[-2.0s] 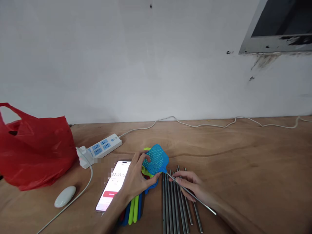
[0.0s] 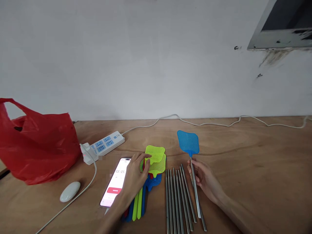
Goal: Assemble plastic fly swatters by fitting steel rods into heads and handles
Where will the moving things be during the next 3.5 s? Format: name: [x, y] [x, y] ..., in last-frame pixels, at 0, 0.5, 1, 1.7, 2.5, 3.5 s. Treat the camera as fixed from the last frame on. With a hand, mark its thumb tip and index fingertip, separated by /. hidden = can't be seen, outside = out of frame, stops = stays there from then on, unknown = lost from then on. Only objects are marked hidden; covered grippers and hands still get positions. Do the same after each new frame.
steel rod: [195, 187] [193, 187] [192, 189] [192, 190] [181, 175] [180, 176]
light blue mesh swatter head: [188, 142] [190, 141] [189, 142] [188, 142] [211, 146] [204, 148]
blue plastic handle: [144, 198] [144, 198] [144, 198] [150, 198] [157, 196] [165, 193]
left hand: [150, 159]/[152, 158] [146, 163]/[144, 165] [145, 189]/[143, 178] [155, 196]/[155, 189] [167, 192]/[172, 188] [171, 193]/[173, 196]

